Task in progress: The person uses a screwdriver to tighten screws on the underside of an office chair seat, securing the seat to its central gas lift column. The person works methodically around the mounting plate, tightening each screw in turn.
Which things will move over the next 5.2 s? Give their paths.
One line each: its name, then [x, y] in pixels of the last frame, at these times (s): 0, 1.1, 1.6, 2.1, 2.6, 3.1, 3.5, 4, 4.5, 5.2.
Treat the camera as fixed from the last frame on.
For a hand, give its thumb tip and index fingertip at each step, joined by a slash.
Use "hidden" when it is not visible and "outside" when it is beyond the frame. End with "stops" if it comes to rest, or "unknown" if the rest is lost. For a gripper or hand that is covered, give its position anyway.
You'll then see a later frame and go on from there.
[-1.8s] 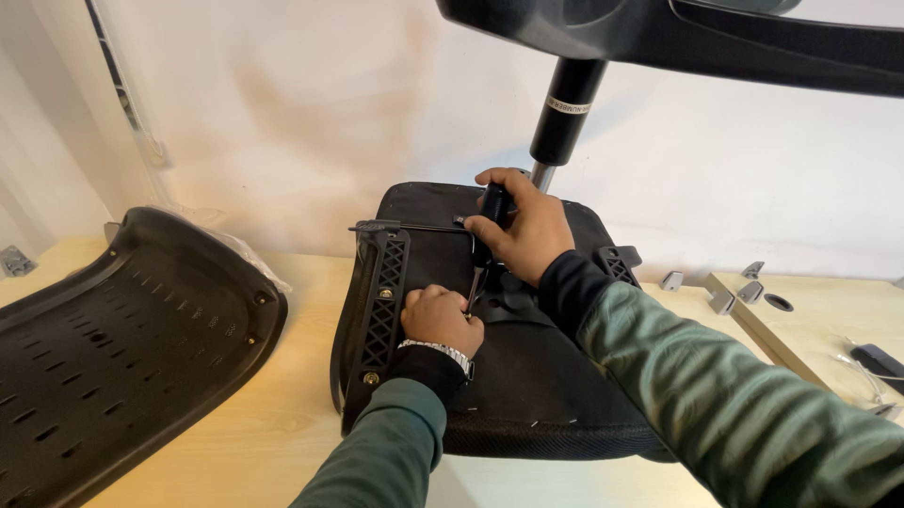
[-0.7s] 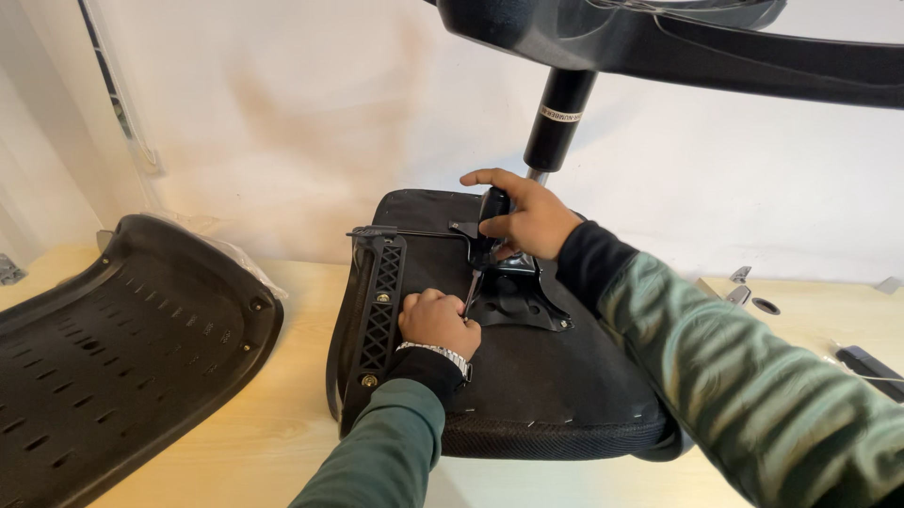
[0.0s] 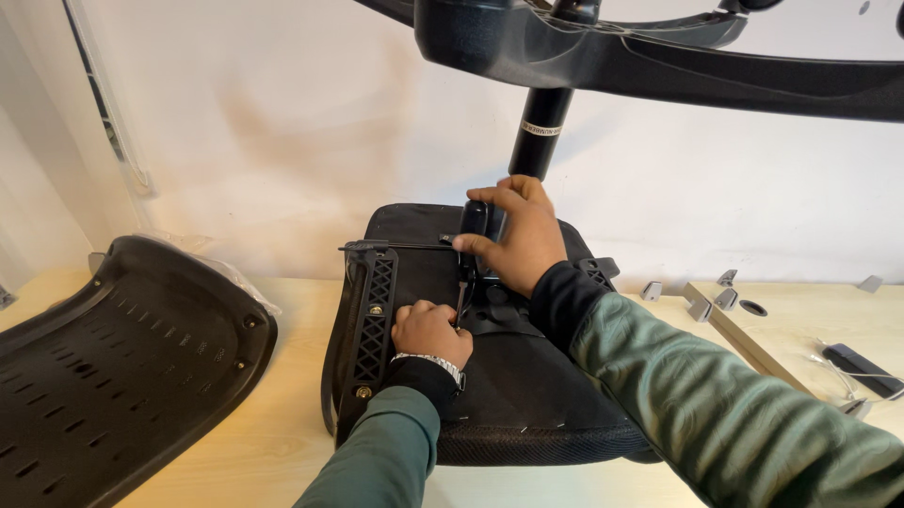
right hand: [456, 240]/[470, 189] [471, 238]/[481, 205] [491, 230]/[484, 182] [477, 230]/[465, 201] [461, 222]/[478, 199] [485, 228]/[479, 183] [485, 227]/[470, 196] [473, 229]/[474, 208] [481, 224]/[461, 196] [468, 219]/[476, 193]

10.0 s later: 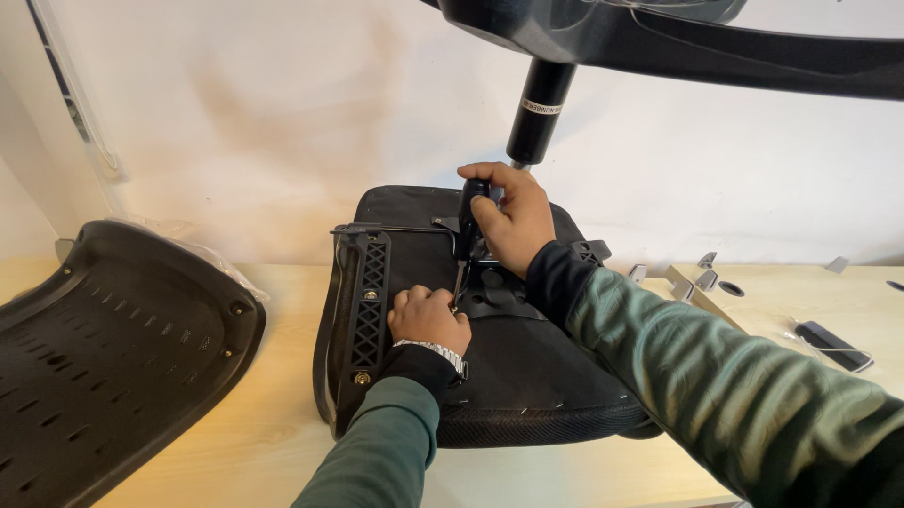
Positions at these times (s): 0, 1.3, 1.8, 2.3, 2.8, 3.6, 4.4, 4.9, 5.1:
right hand: [478, 202]/[465, 177] [450, 192]/[439, 168] [447, 197]/[447, 174] [446, 205]/[440, 174] [452, 209]/[447, 177] [449, 207]/[443, 175] [456, 201]/[452, 170] [467, 198]/[462, 173] [464, 202]/[458, 180]

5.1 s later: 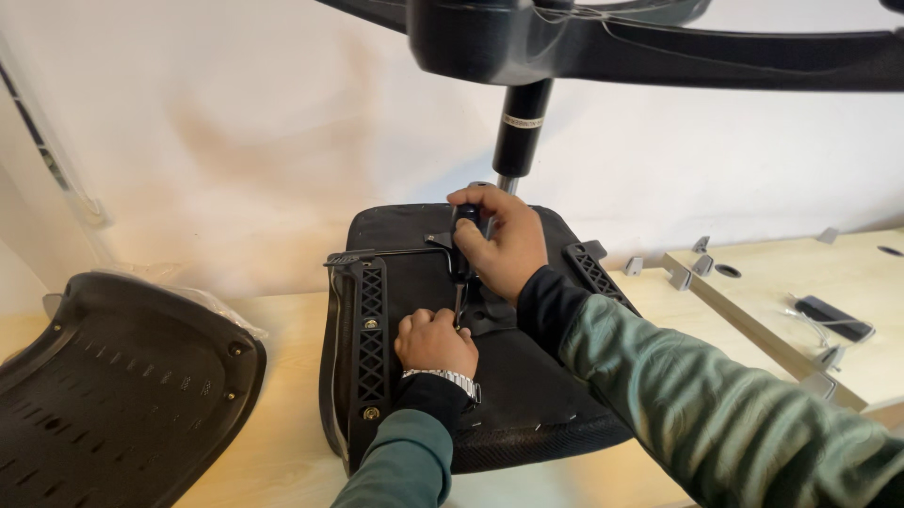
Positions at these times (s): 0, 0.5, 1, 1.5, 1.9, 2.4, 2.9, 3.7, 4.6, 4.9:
right hand: [462, 225]/[453, 203] [431, 226]/[449, 210] [440, 237]/[451, 207] [438, 251]/[437, 217] [438, 249]/[439, 216] [441, 255]/[452, 216] [452, 259]/[468, 210] [463, 263]/[464, 222] [455, 265]/[454, 226] [446, 259]/[453, 230]

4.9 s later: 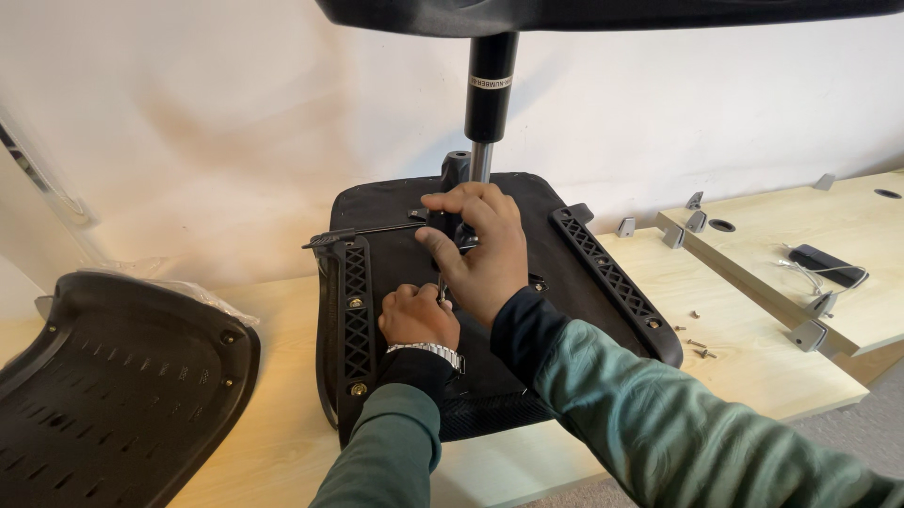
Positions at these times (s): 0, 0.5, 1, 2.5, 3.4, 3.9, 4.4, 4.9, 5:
black-handled screwdriver: [444, 234] [441, 230] [446, 229] [459, 223] [441, 226] stops
right hand: [426, 233]/[430, 202] [423, 227]/[431, 183] [431, 205]/[441, 167] [462, 191]/[462, 161] [443, 209]/[428, 162] [455, 215]/[443, 170] [453, 208]/[443, 170] [446, 204]/[435, 158] [447, 213]/[445, 166]

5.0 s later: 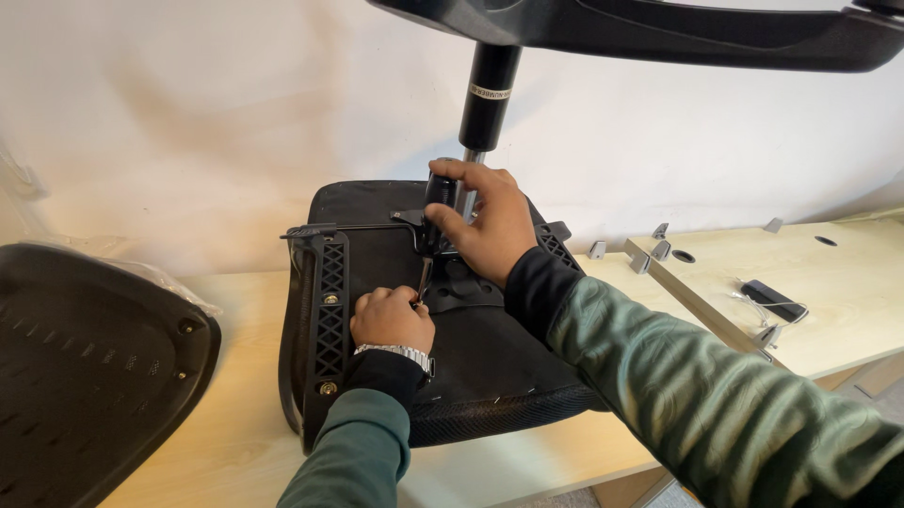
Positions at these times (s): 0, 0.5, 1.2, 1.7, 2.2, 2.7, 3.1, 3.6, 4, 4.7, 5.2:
right hand: [437, 217]/[440, 171] [437, 213]/[444, 167] [438, 203]/[449, 162] [452, 208]/[450, 172] [438, 207]/[438, 174] [430, 206]/[466, 123] [405, 217]/[422, 180] [409, 213]/[419, 170] [429, 200]/[418, 162] [434, 203]/[442, 169] [430, 203]/[435, 169]

